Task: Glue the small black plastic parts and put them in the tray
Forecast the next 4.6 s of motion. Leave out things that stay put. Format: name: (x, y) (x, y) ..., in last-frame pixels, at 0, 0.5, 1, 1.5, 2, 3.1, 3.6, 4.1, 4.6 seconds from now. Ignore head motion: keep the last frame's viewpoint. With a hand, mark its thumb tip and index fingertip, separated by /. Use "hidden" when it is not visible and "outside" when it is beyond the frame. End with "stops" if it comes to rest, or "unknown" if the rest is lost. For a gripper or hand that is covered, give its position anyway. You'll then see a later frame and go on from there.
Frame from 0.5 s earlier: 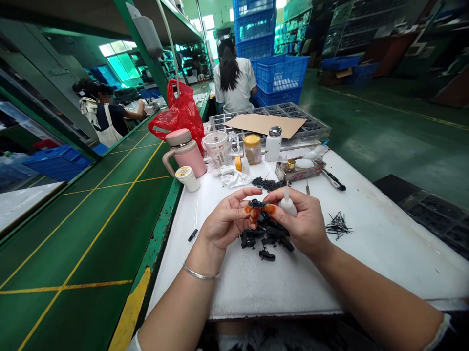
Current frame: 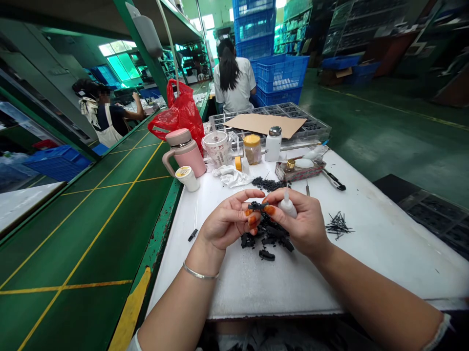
white glue bottle: (288, 206) (289, 202) (284, 199) (298, 189) (294, 192) (335, 220) (340, 216) (347, 216) (356, 203)
black plastic part: (256, 207) (258, 201) (257, 199) (279, 199) hidden (303, 238) stops
black plastic part: (193, 235) (193, 235) (193, 235) (193, 235) hidden (237, 203) (235, 210) (237, 214) (240, 214)
left hand: (254, 214)/(262, 196) (252, 205)/(258, 192) (257, 199)/(254, 198) (257, 218)/(257, 212) (199, 236)/(194, 227) (238, 200)/(238, 192) (236, 206)/(239, 198) (239, 211)/(240, 205) (241, 212)/(243, 204)
right hand: (265, 207)/(266, 206) (267, 203)/(268, 204) (265, 200)/(266, 201) (278, 185)/(277, 189) (272, 191)/(273, 191) (326, 225)/(321, 224) (329, 217)/(328, 218) (331, 213)/(332, 218) (324, 203)/(328, 204)

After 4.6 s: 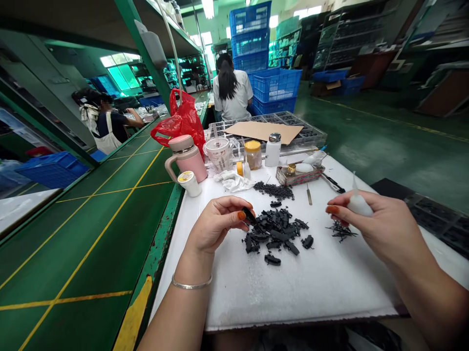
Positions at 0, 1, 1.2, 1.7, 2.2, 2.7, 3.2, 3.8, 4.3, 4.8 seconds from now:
white glue bottle: (359, 204) (280, 216) (279, 222) (271, 225) (281, 211) (278, 214) (280, 211) (284, 198) (306, 183) (308, 186)
black plastic part: (249, 215) (254, 215) (256, 214) (258, 216) (261, 218) (257, 216) (260, 216) (259, 207) (250, 202) (251, 203)
left hand: (248, 214)/(249, 207) (255, 217)/(255, 210) (256, 217)/(255, 212) (259, 218)/(256, 214) (257, 215)/(255, 213) (254, 208)/(254, 206) (259, 210)/(255, 210) (260, 209)/(255, 207) (253, 206)/(247, 203) (256, 208)/(249, 204)
right hand: (328, 205)/(331, 206) (264, 215)/(266, 222) (269, 217)/(263, 225) (267, 221)/(260, 228) (262, 213)/(265, 220) (258, 216)/(264, 224) (257, 214)/(264, 221) (269, 197)/(267, 192) (291, 187)/(295, 179) (295, 189)/(300, 184)

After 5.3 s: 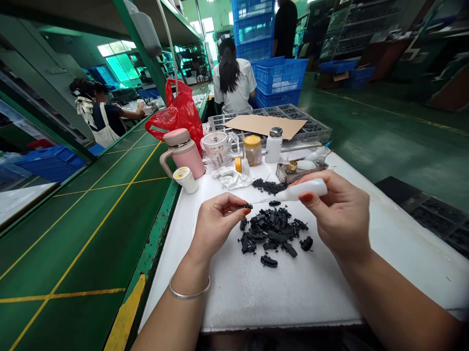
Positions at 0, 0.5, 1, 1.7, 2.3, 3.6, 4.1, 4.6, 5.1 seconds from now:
white glue bottle: (305, 190) (305, 190) (305, 191) (304, 188) (314, 175) (287, 200) (282, 203) (356, 159) (359, 164)
black plastic part: (248, 207) (247, 207) (247, 207) (247, 206) (247, 206) (248, 205) (256, 205) (316, 164) (324, 169)
left hand: (252, 210)/(247, 206) (252, 210)/(247, 206) (252, 211)/(248, 206) (251, 210)/(246, 205) (251, 211)/(246, 205) (251, 209)/(243, 205) (257, 209)/(247, 192) (244, 197)/(234, 185) (288, 194)/(292, 199)
right hand: (296, 189)/(297, 188) (295, 190)/(295, 190) (294, 190)/(295, 190) (296, 188)/(296, 187) (320, 165)/(318, 176) (268, 213)/(256, 200) (257, 202)/(260, 213) (315, 160)/(319, 176) (335, 158)/(331, 172)

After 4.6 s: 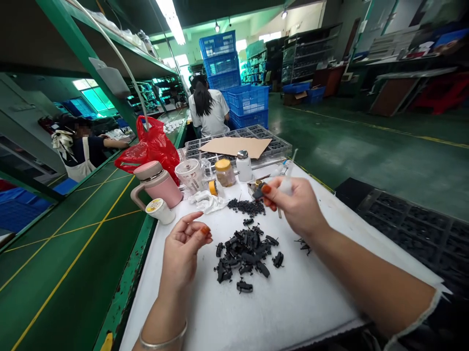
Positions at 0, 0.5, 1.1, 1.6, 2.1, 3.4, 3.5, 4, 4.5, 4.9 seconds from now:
white glue bottle: (285, 186) (299, 183) (301, 185) (292, 204) (282, 216) (278, 215) stops
black plastic part: (259, 192) (274, 190) (277, 189) (268, 212) (259, 226) (262, 222) (263, 222) (262, 224) stops
tiny black plastic piece: hidden hidden hidden (254, 208) (249, 220) (251, 217) (252, 217) (254, 218) stops
left hand: (207, 227)/(201, 215) (256, 214)/(261, 217) (265, 211)/(262, 216) (252, 205)/(246, 209) (251, 220)/(246, 215) (251, 221)/(245, 216) (252, 221)/(246, 216) stops
right hand: (255, 190)/(264, 201) (279, 181)/(282, 192) (281, 182)/(284, 197) (267, 207)/(277, 220) (257, 222)/(269, 232) (262, 216)/(272, 225) (262, 217)/(273, 224) (260, 219)/(269, 226) stops

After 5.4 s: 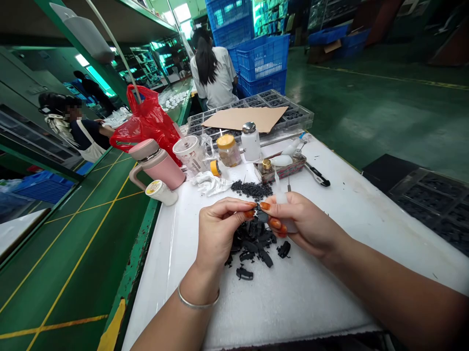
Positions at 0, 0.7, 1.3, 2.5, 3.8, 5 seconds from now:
white glue bottle: (284, 208) (281, 204) (278, 205) (275, 203) (306, 185) (306, 185)
black plastic part: (262, 214) (259, 214) (255, 216) (250, 208) (226, 212) (266, 232)
left hand: (254, 212)/(251, 207) (253, 212)/(254, 209) (250, 206)/(248, 204) (255, 219)/(250, 201) (231, 218)/(230, 190) (271, 245)/(260, 203)
right hand: (260, 209)/(274, 219) (253, 210)/(270, 224) (250, 211)/(266, 224) (249, 209)/(258, 216) (308, 195)/(313, 192) (284, 242)/(277, 223)

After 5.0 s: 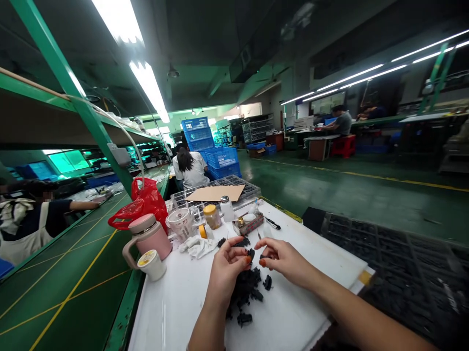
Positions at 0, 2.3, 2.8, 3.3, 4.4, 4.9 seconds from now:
right hand: (262, 261)/(255, 252) (459, 335)/(458, 335) (457, 326)/(457, 328) (398, 262)/(396, 262) (337, 244)/(328, 241) outside

